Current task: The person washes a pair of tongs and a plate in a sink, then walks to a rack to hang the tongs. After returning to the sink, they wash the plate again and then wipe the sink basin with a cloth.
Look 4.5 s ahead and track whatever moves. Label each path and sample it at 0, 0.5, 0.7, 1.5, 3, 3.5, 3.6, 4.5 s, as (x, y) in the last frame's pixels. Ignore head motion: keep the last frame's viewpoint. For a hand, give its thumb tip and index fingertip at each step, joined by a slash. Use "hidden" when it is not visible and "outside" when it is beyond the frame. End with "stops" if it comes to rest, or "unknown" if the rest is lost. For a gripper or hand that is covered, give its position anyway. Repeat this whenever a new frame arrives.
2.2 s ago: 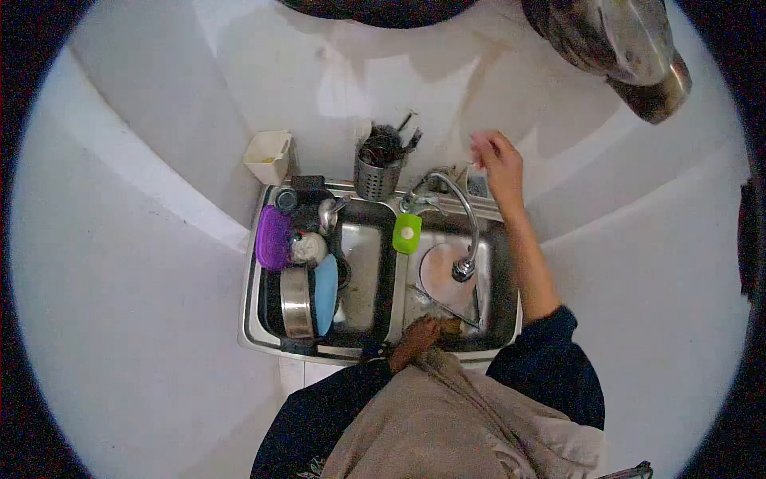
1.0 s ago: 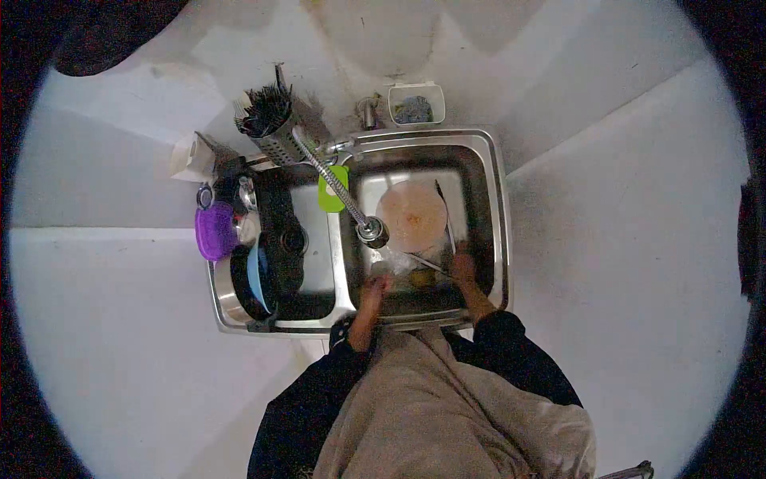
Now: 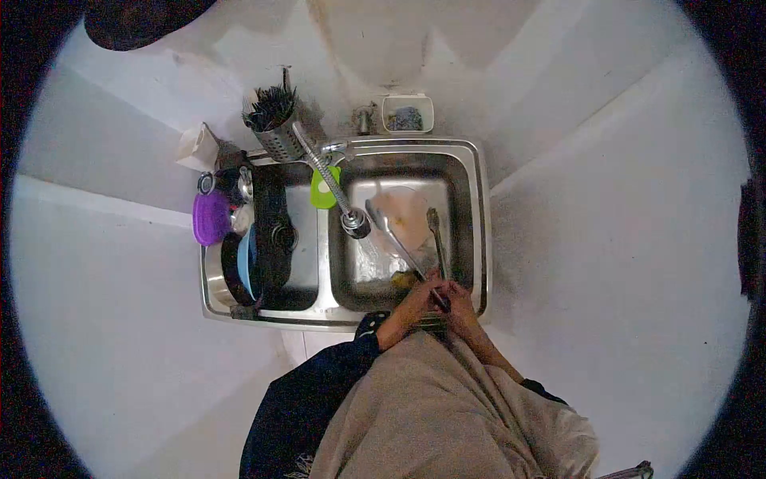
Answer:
metal tongs: (413, 257) (410, 249) (404, 254) (395, 272) (389, 307) (396, 299) (397, 301) (415, 288)
yellow and green sponge: (403, 280) (403, 280) (409, 270) (437, 221) (425, 185) (423, 143) (427, 128) (415, 121)
left hand: (440, 277)/(446, 272) (429, 289)/(434, 277) (412, 301)/(419, 295) (381, 318)/(376, 311) (351, 340)/(348, 327) (362, 333)/(360, 319) (363, 332)/(361, 316) (379, 329)/(378, 313)
right hand: (443, 287)/(439, 287) (425, 283)/(419, 279) (404, 293)/(400, 286) (440, 212)/(431, 212) (420, 184)/(416, 177) (419, 143)/(425, 133) (420, 131)/(429, 121) (420, 118)/(422, 115)

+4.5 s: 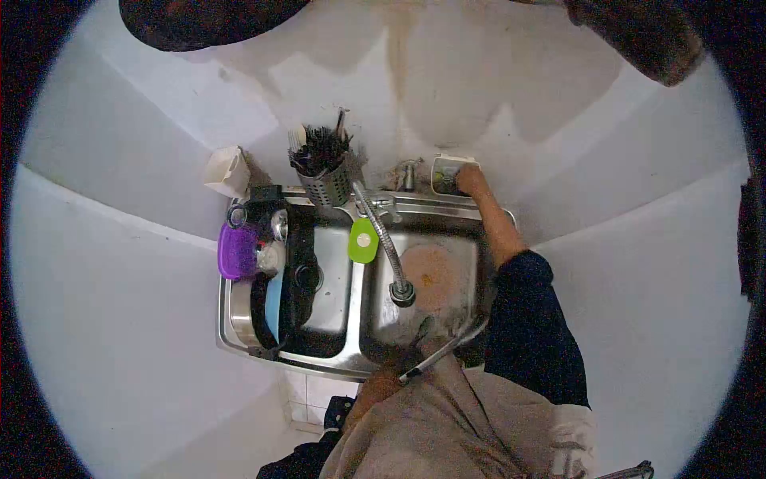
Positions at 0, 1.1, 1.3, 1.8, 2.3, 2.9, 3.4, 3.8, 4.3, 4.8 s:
metal tongs: (443, 350) (446, 358) (445, 354) (443, 351) (425, 344) (421, 340) (423, 340) (422, 339) (418, 333) (441, 335)
yellow and green sponge: (456, 181) (448, 323) (447, 317) (447, 305) (492, 311) (452, 315) (462, 304) (452, 308) (491, 319) (464, 319)
left hand: (405, 385)/(405, 369) (420, 392)/(418, 378) (419, 392)/(417, 376) (417, 390)/(415, 375) (411, 379)/(405, 368) (406, 381)/(407, 370) (404, 383)/(408, 375) (409, 382)/(407, 377) (427, 376)/(423, 362) (435, 357)/(435, 374)
right hand: (463, 180)/(464, 175) (448, 329)/(444, 321) (449, 316)/(445, 308) (447, 315)/(447, 306) (483, 319)/(487, 308) (459, 327)/(452, 316) (462, 315)/(456, 303) (450, 324)/(445, 315) (489, 319)/(491, 312) (466, 323)/(467, 314)

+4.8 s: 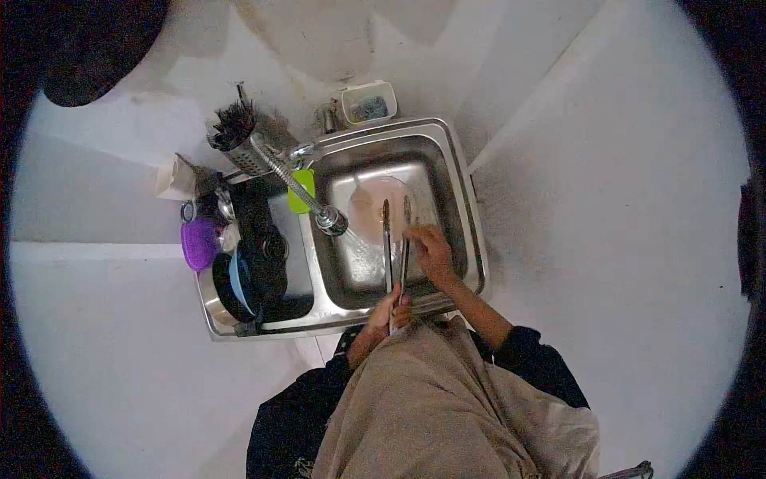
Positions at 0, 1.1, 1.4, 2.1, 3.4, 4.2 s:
metal tongs: (395, 259) (385, 240) (379, 260) (363, 261) (367, 252) (375, 274)
yellow and green sponge: (412, 234) (384, 260) (410, 201) (431, 221) stops
left hand: (396, 283)/(402, 302) (393, 283)/(386, 280) (388, 298)/(381, 302) (373, 308)/(372, 302) (370, 256)/(377, 262) (369, 287)/(374, 297)
right hand: (420, 239)/(415, 228) (386, 260)/(378, 254) (405, 211)/(401, 202) (346, 227)/(353, 221) (361, 246)/(371, 251) (377, 227)/(380, 227)

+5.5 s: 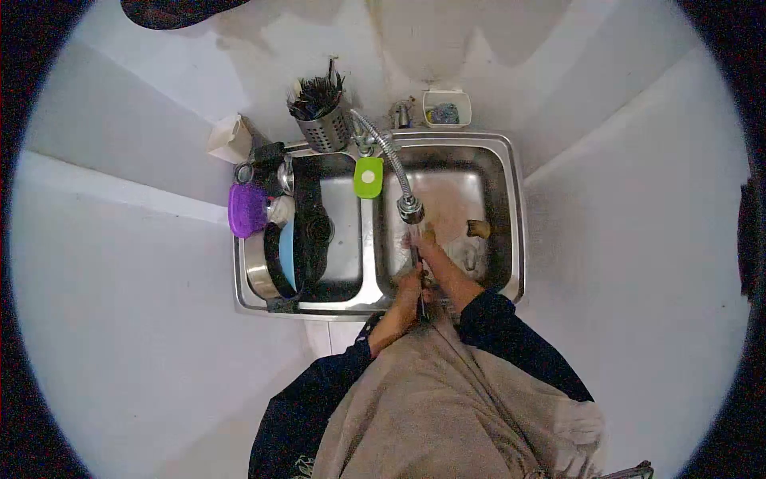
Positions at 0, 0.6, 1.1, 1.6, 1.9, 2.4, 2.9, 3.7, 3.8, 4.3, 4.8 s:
metal tongs: (418, 263) (426, 267) (424, 263) (443, 259) (471, 225) (490, 215) (499, 223) (502, 227) (506, 229) (497, 276) (464, 309)
left hand: (420, 265)/(427, 275) (423, 266)/(430, 280) (423, 270)/(430, 279) (446, 271)/(446, 276) (470, 259)/(461, 255) (490, 237)/(475, 224) (467, 255)/(455, 242) (469, 255)/(471, 255) (473, 253)/(479, 257) (491, 252)/(502, 258) (471, 292)/(472, 295)
right hand: (409, 227)/(409, 230) (416, 227)/(422, 226) (411, 234)/(412, 235) (442, 214)/(442, 217) (474, 186)/(473, 189) (494, 211)/(504, 192) (511, 208)/(521, 199) (508, 221)/(519, 210) (513, 223)/(521, 213) (504, 297)/(506, 278) (417, 142)/(410, 157)

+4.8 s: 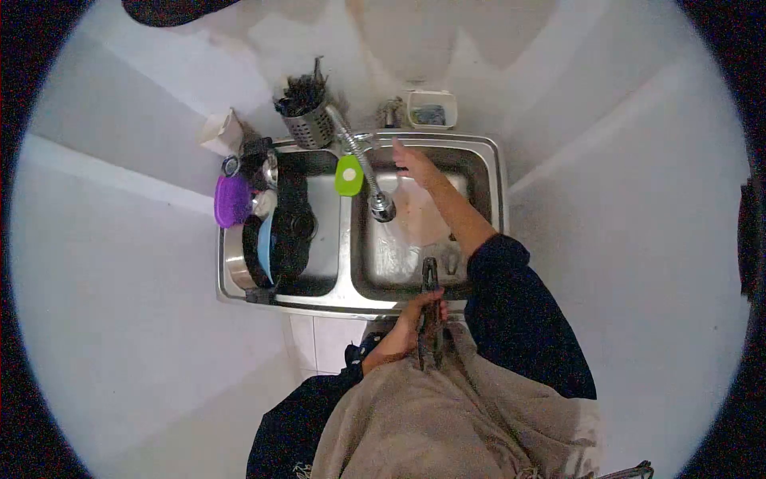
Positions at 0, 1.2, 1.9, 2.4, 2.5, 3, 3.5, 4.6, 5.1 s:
metal tongs: (431, 311) (382, 295) (394, 284) (402, 289) (402, 290) (393, 319) (438, 434) outside outside
green plastic lid: (348, 175) (425, 165) (445, 232) (455, 231) (462, 211) (450, 289) (399, 466) outside outside
left hand: (439, 294)/(440, 298) (382, 274)/(383, 275) (397, 265)/(399, 266) (406, 272)/(411, 276) (408, 272)/(412, 276) (406, 310)/(403, 315) (424, 438)/(436, 425) outside outside
right hand: (396, 141)/(391, 156) (429, 180)/(436, 174) (456, 237)/(456, 226) (466, 239)/(466, 226) (474, 226)/(474, 213) (453, 307)/(462, 298) (394, 464)/(390, 466) outside outside

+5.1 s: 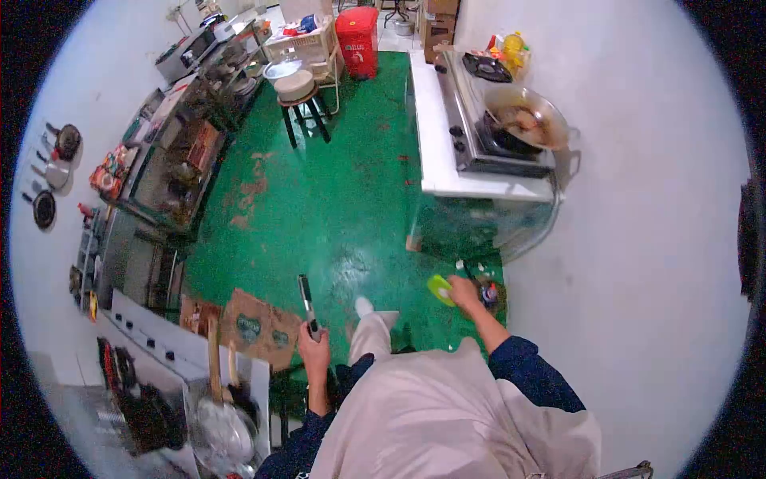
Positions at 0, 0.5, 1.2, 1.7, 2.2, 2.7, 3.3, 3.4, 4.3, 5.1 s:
metal tongs: (310, 311) (283, 141) (337, 65) (380, 28) (392, 31) (373, 56) (380, 99) (383, 120) (202, 226) (95, 182)
green plastic lid: (442, 290) (386, 111) (464, 40) (467, 42) (463, 39) (464, 38) (464, 38) (464, 38) hidden hidden
left hand: (324, 330)/(311, 324) (287, 154)/(280, 151) (337, 70)/(332, 68) (375, 30)/(375, 29) (385, 32)/(386, 31) (367, 58)/(366, 59) (369, 96)/(373, 95) (373, 112)/(379, 111) (198, 217)/(204, 220) (115, 216)/(121, 223)
right hand: (444, 291)/(449, 284) (391, 111)/(397, 106) (469, 40)/(471, 39) (472, 40)/(474, 41) (469, 37)/(472, 39) (404, 68)/(405, 69) (315, 156)/(315, 161) (321, 154)/(322, 158) (209, 197)/(196, 210) (105, 180)/(100, 178)

